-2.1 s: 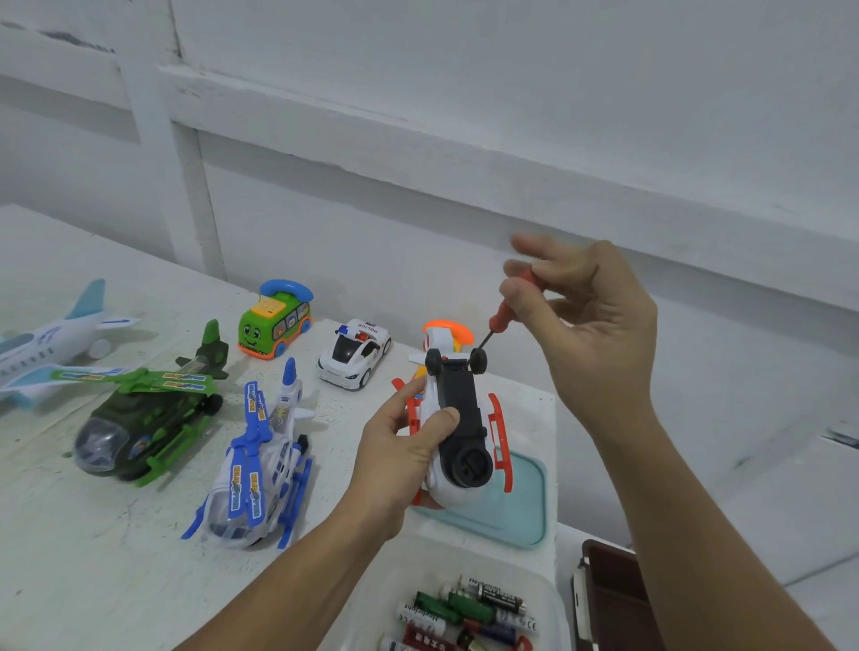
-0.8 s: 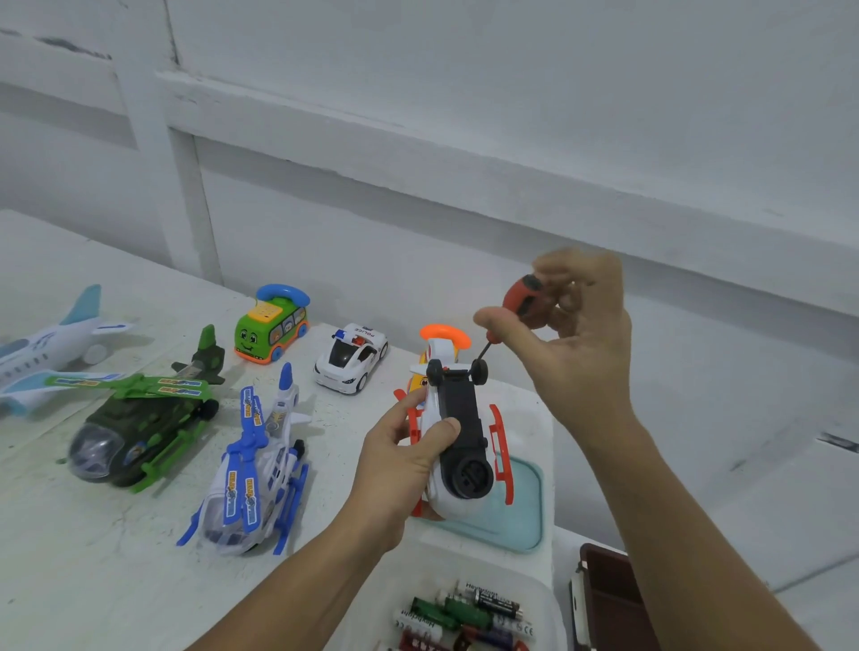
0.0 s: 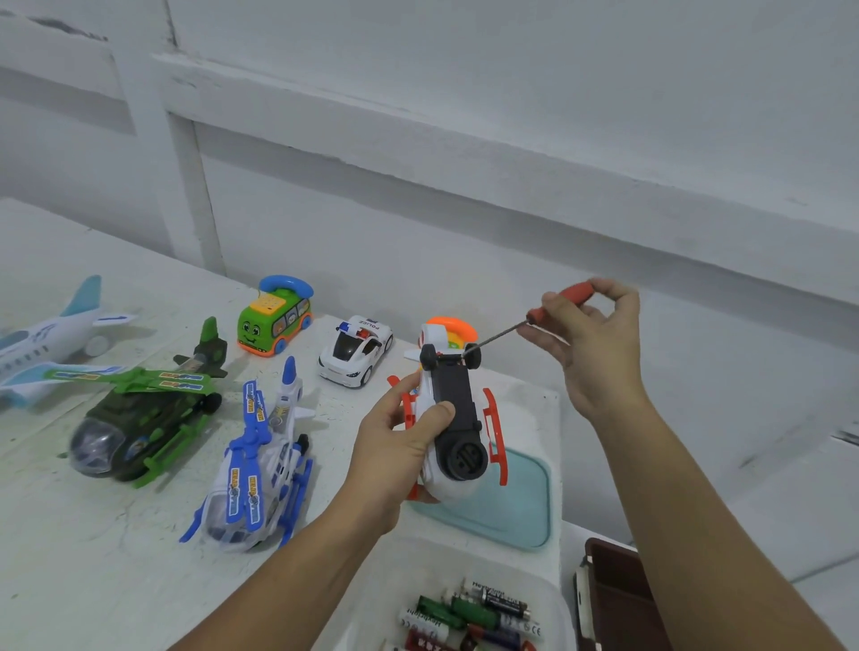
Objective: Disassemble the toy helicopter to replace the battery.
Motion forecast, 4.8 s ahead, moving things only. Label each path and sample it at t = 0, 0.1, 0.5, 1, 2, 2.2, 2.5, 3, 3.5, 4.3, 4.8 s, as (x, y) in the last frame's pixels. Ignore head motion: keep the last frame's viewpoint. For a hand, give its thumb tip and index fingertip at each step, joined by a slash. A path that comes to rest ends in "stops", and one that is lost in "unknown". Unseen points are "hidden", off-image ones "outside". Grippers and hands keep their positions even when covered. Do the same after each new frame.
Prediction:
white and red toy helicopter: (450, 421) (444, 420) (433, 417) (426, 419) (446, 411) (456, 401) (452, 378) (442, 355) (453, 368) (199, 248) (148, 233)
red-handled screwdriver: (534, 317) (540, 331) (521, 411) (520, 431) (527, 438) stops
left hand: (448, 400)/(433, 368) (444, 399)/(427, 371) (429, 398)/(415, 372) (424, 398)/(408, 369) (446, 392)/(430, 379) (453, 375)/(439, 367) (413, 327)/(437, 344) (364, 374)/(370, 346) (390, 394)/(390, 334) (108, 241)/(154, 215) (106, 212)/(128, 206)
right hand: (546, 297)/(585, 281) (553, 318)/(587, 304) (525, 407)/(534, 401) (532, 440)/(528, 429) (547, 405)/(544, 396) (518, 373)/(511, 365) (452, 384)/(471, 349) (449, 379)/(490, 350) (473, 398)/(460, 364) (201, 248)/(210, 236) (139, 223)/(136, 223)

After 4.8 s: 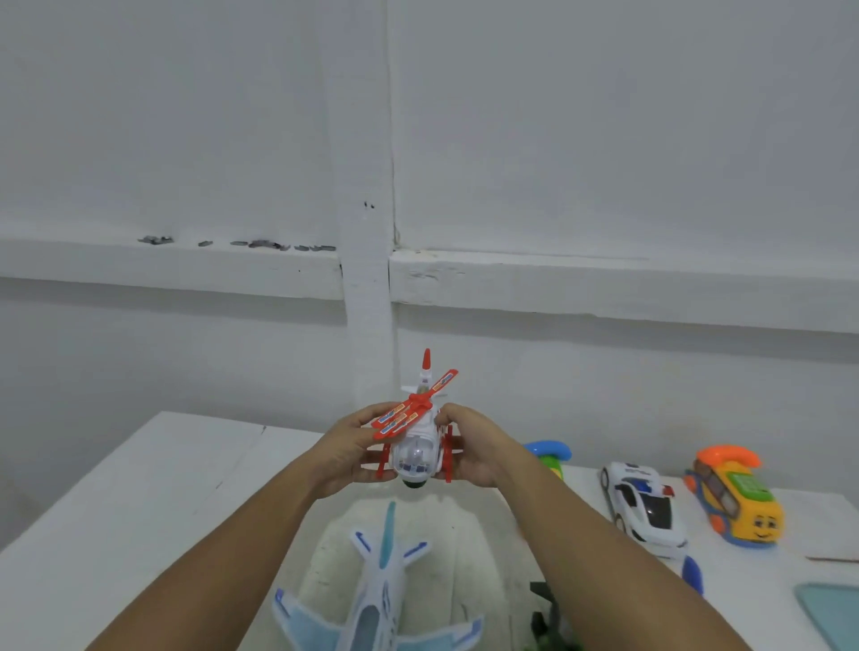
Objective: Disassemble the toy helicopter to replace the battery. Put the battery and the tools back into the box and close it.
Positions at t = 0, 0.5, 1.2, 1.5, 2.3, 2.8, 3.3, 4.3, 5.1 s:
white and red toy helicopter: (417, 432) (421, 463) stops
red-handled screwdriver: (835, 560) (835, 560) (835, 560) (835, 560) (851, 557) outside outside outside hidden
teal plastic lid: (832, 615) (832, 615) (832, 615) (832, 615) (832, 615) (856, 640) outside outside outside
left hand: (407, 427)/(411, 412) (411, 462)/(412, 444) (428, 432)/(436, 400) (644, 469)/(652, 445) outside/(856, 570) outside/(814, 584) outside outside outside
right hand: (436, 429)/(428, 429) (434, 457)/(428, 464) (493, 444)/(490, 441) (690, 480)/(674, 463) outside outside outside outside outside

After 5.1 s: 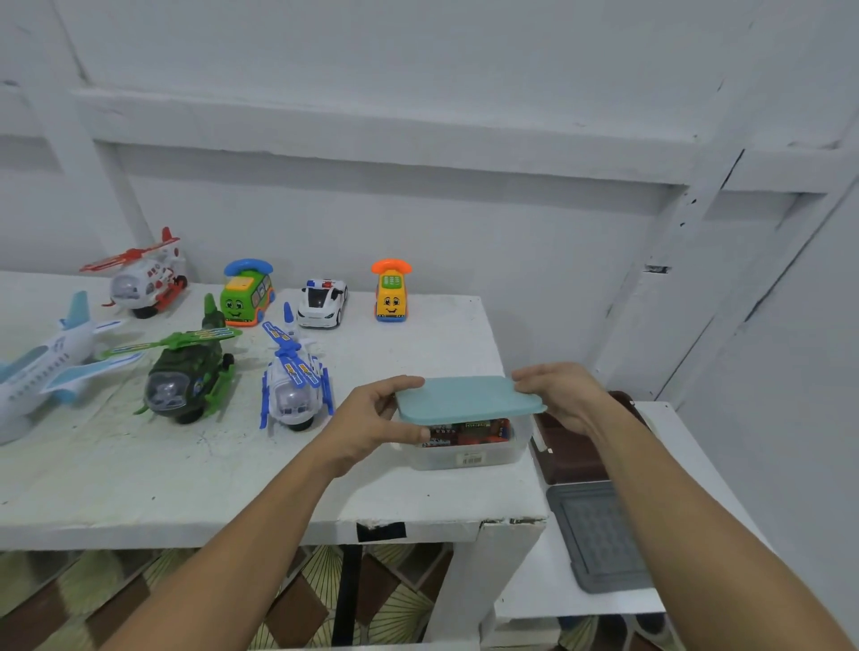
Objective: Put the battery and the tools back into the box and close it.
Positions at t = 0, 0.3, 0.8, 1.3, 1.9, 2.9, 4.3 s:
teal plastic lid: (468, 400) (465, 409) (464, 406) (463, 409) (466, 409) (465, 411) (630, 384)
clear plastic container of batteries: (463, 443) (463, 443) (463, 443) (463, 443) (463, 443) (458, 459) (624, 420)
left hand: (427, 443)/(427, 388) (425, 469)/(425, 388) (432, 435)/(420, 381) (422, 428)/(411, 382) (433, 430)/(420, 382) (424, 430)/(419, 380) (612, 391)/(594, 364)
right hand: (516, 390)/(510, 382) (513, 396)/(512, 382) (515, 401)/(515, 384) (514, 404)/(510, 380) (513, 407)/(509, 376) (513, 404)/(507, 373) (657, 388)/(650, 369)

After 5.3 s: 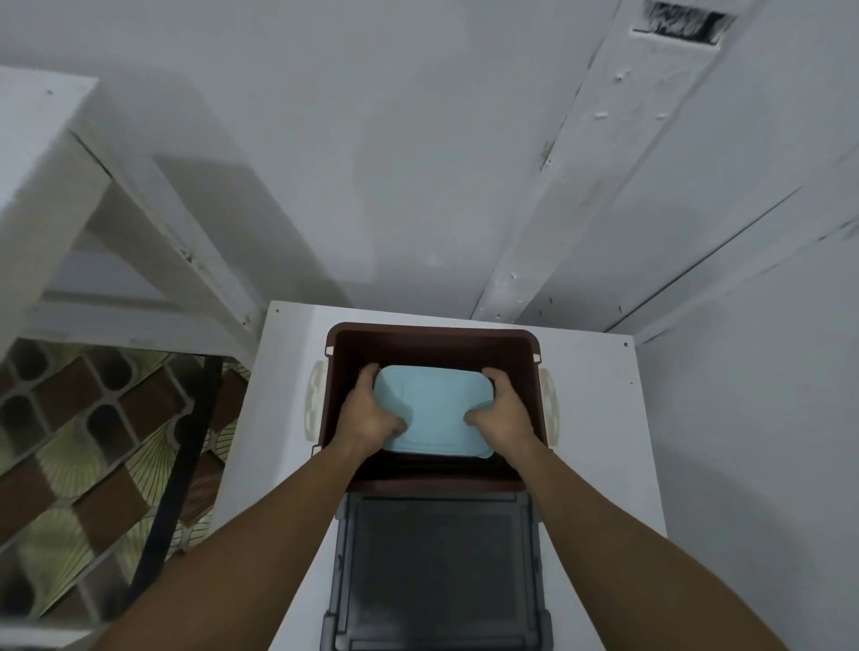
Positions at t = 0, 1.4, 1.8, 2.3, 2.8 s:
teal plastic lid: (434, 409) (428, 427) hidden hidden hidden
clear plastic container of batteries: (434, 451) (426, 470) hidden hidden hidden
gray storage box lid: (438, 575) (452, 552) (431, 404) stops
left hand: (404, 426)/(376, 365) (355, 557)/(325, 546) (352, 396)/(312, 356) (358, 401)/(325, 367) (356, 395)/(314, 381)
right hand: (470, 415)/(481, 370) (573, 553)/(589, 535) (532, 393)/(548, 376) (521, 397)/(539, 377) (521, 409)/(546, 391)

